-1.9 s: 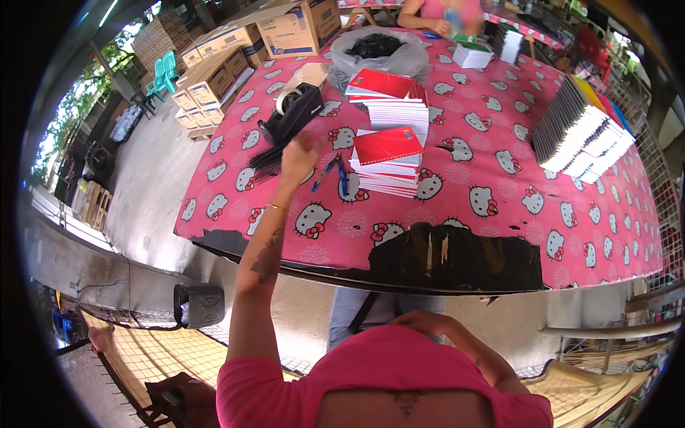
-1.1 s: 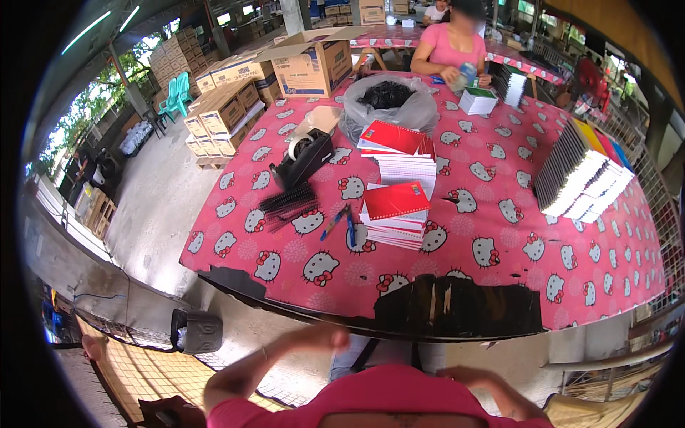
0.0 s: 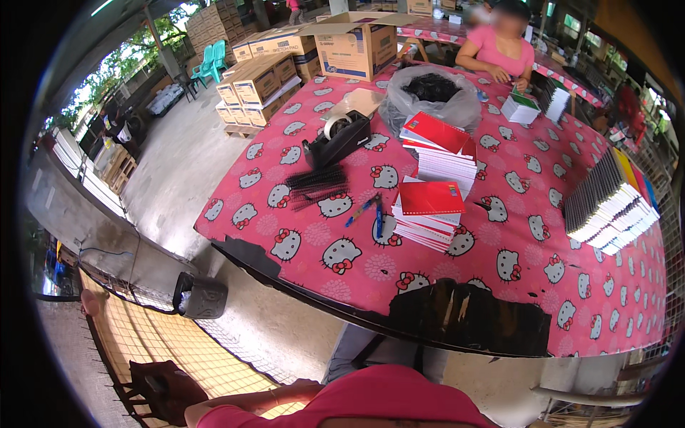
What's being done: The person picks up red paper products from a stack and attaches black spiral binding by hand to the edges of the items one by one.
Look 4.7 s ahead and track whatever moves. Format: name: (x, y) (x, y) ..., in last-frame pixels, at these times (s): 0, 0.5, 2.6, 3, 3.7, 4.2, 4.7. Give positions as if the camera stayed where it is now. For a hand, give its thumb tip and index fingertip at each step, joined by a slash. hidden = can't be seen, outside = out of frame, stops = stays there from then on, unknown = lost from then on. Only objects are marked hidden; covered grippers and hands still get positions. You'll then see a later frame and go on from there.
red notebook: (431, 198) (434, 196) (422, 275) (416, 280) (415, 277) (411, 280) (409, 282)
black spiral coil: hidden hidden (368, 260) (377, 272) (370, 265) (369, 269) (377, 270)
left hand: (323, 402)/(325, 394) (421, 221)/(428, 203) (381, 260)/(382, 247) (381, 273)/(385, 256) (372, 270)/(375, 261) (376, 278)/(379, 266) (381, 277)/(384, 262)
right hand: (441, 409)/(438, 407) (431, 286)/(431, 270) (429, 285)/(429, 271) (422, 286)/(422, 273) (421, 286)/(419, 272) (418, 289)/(414, 277) (416, 288)/(413, 277)

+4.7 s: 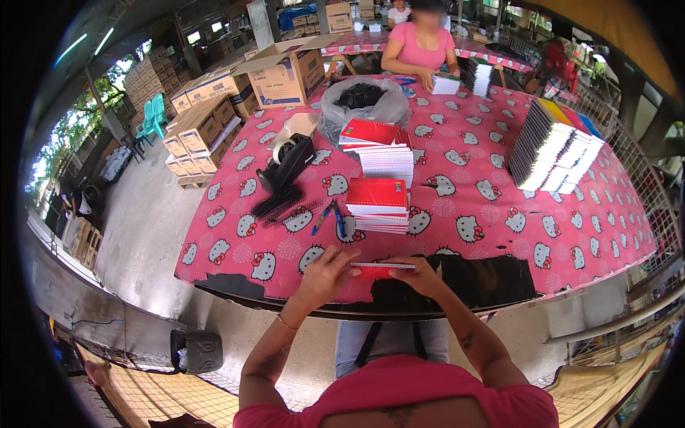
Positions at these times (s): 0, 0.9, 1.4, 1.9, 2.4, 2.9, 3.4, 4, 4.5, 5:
black spiral coil: (349, 264) (351, 264) (356, 266) (360, 262) (361, 255) (370, 261) (367, 271) (367, 265) (369, 266) (373, 270)
left hand: (355, 270)/(353, 256) (361, 276)/(355, 251) (368, 273)/(356, 251) (376, 285)/(355, 257) (363, 261)/(357, 247) (380, 277)/(367, 251) (366, 278)/(363, 267) (375, 281)/(361, 254) (384, 280)/(359, 246) (388, 284)/(367, 249)
right hand: (390, 273)/(384, 264) (390, 273)/(383, 263) (386, 274)/(381, 264) (386, 272)/(381, 262) (390, 268)/(386, 257) (389, 272)/(385, 262) (382, 280)/(378, 269) (381, 276)/(377, 262) (378, 275)/(373, 262) (374, 280)/(367, 267)

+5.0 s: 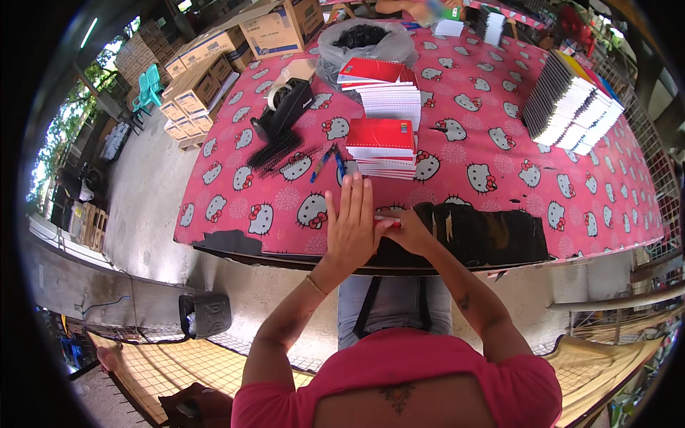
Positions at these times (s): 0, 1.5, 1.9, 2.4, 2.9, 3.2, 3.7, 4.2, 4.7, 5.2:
red notebook: (381, 223) (374, 217) (384, 224) (398, 192) (488, 173) (493, 182) stops
red notebook: (380, 134) (380, 134) (380, 134) (380, 134) (379, 133) (400, 217) (391, 220) (380, 218) (386, 215) (388, 221)
blue pliers and pen: (330, 160) (330, 160) (330, 160) (330, 160) (333, 157) (335, 155) (331, 126) stops
black spiral coil: (378, 218) (374, 211) (384, 209) (391, 185) (477, 174) (480, 183) stops
black spiral coil: hidden hidden hidden hidden hidden hidden hidden (277, 164) (335, 216) (341, 213)
left hand: (394, 234)/(371, 196) (388, 229)/(384, 201) (386, 219)/(387, 210) (398, 206)/(398, 189) (371, 169)/(381, 149) (354, 174)/(352, 161) (321, 127)/(318, 124) (297, 158)/(292, 153) (341, 215)/(341, 205) (349, 218)/(348, 203)
right hand: (378, 230)/(372, 215) (377, 226)/(374, 208) (404, 221)/(399, 210) (412, 210)/(425, 179) (469, 185)/(486, 154) (409, 222)/(415, 202) (400, 223)/(397, 213) (392, 220)/(386, 208) (394, 221)/(389, 208) (396, 223)/(391, 211)

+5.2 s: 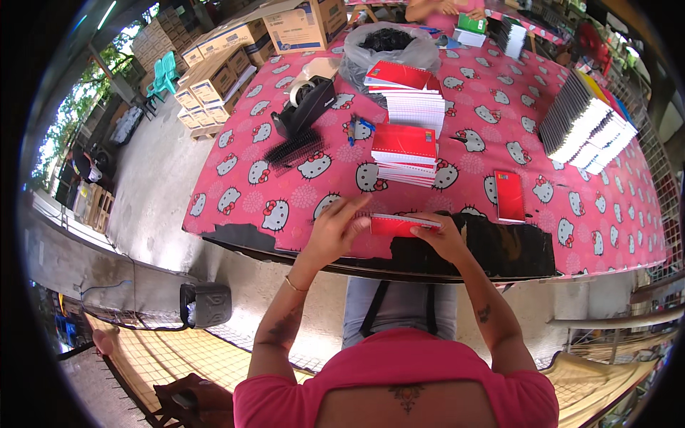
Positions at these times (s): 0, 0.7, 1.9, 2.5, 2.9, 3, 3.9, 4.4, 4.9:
red notebook: (405, 226) (409, 222) (400, 227) (401, 220) (390, 225) (399, 228) (399, 227) (414, 228) (523, 175)
black spiral coil: (361, 215) (380, 204) (395, 221) (406, 217) (389, 219) (405, 222) (399, 218) (414, 216) (513, 175)
left hand: (368, 221)/(369, 206) (400, 225)/(371, 183) (397, 235)/(393, 204) (422, 245)/(408, 202) (413, 234)/(411, 207) (409, 231)/(410, 213) (409, 225)/(410, 216) (413, 223)/(419, 209) (405, 160)/(404, 142)
right hand: (412, 229)/(408, 217) (414, 221)/(410, 207) (398, 233)/(394, 220) (403, 227)/(398, 214) (407, 231)/(405, 220) (412, 231)/(412, 220) (424, 222)/(421, 214) (427, 219)/(424, 206) (510, 206)/(514, 190)

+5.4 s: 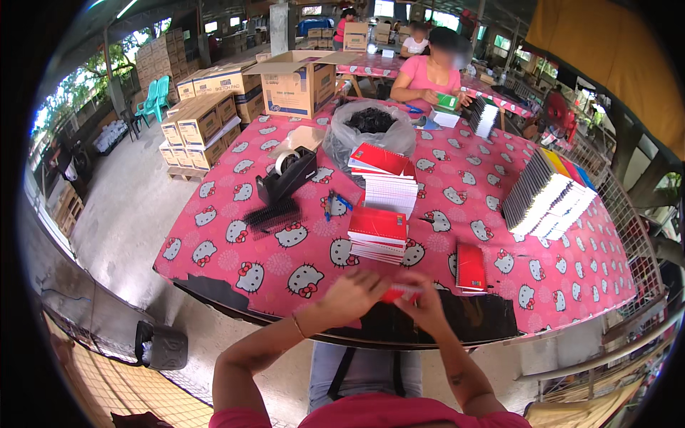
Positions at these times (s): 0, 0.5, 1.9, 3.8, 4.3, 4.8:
red notebook: (394, 293) (385, 304) (367, 295) (369, 292) (374, 296) (376, 300)
black spiral coil: hidden (275, 221) (318, 279) (324, 278) (343, 278) (353, 282)
left hand: (374, 289)/(385, 275) (291, 229)/(287, 217) (323, 280)/(323, 271) (329, 276)/(326, 279) (353, 296)/(345, 263) (372, 305)/(352, 267)
right hand: (403, 300)/(411, 279) (394, 307)/(403, 296) (374, 300)/(372, 289) (378, 297)/(372, 285) (382, 299)/(377, 288) (382, 298)/(379, 284)

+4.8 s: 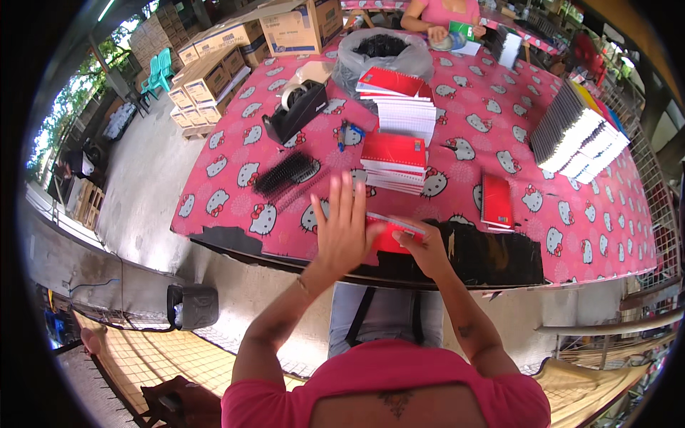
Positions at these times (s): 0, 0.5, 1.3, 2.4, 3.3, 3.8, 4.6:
red notebook: (394, 234) (391, 233) (392, 229) (383, 227) (402, 232) (493, 200) (493, 202)
red notebook: (394, 149) (394, 149) (394, 149) (394, 149) (394, 149) (400, 151) (405, 228)
black spiral coil: (368, 215) (377, 220) (388, 225) (382, 218) (404, 220) (480, 199) (479, 201)
left hand: (390, 240)/(366, 199) (398, 247)/(373, 204) (391, 242)/(386, 208) (411, 250)/(402, 208) (402, 229)/(402, 215) (392, 170)/(398, 156) (351, 186)/(348, 180)
right hand: (400, 232)/(397, 217) (396, 232)/(391, 216) (388, 235)/(384, 222) (390, 236)/(386, 223) (415, 221)/(422, 204) (506, 203)/(516, 189) (411, 232)/(420, 216)

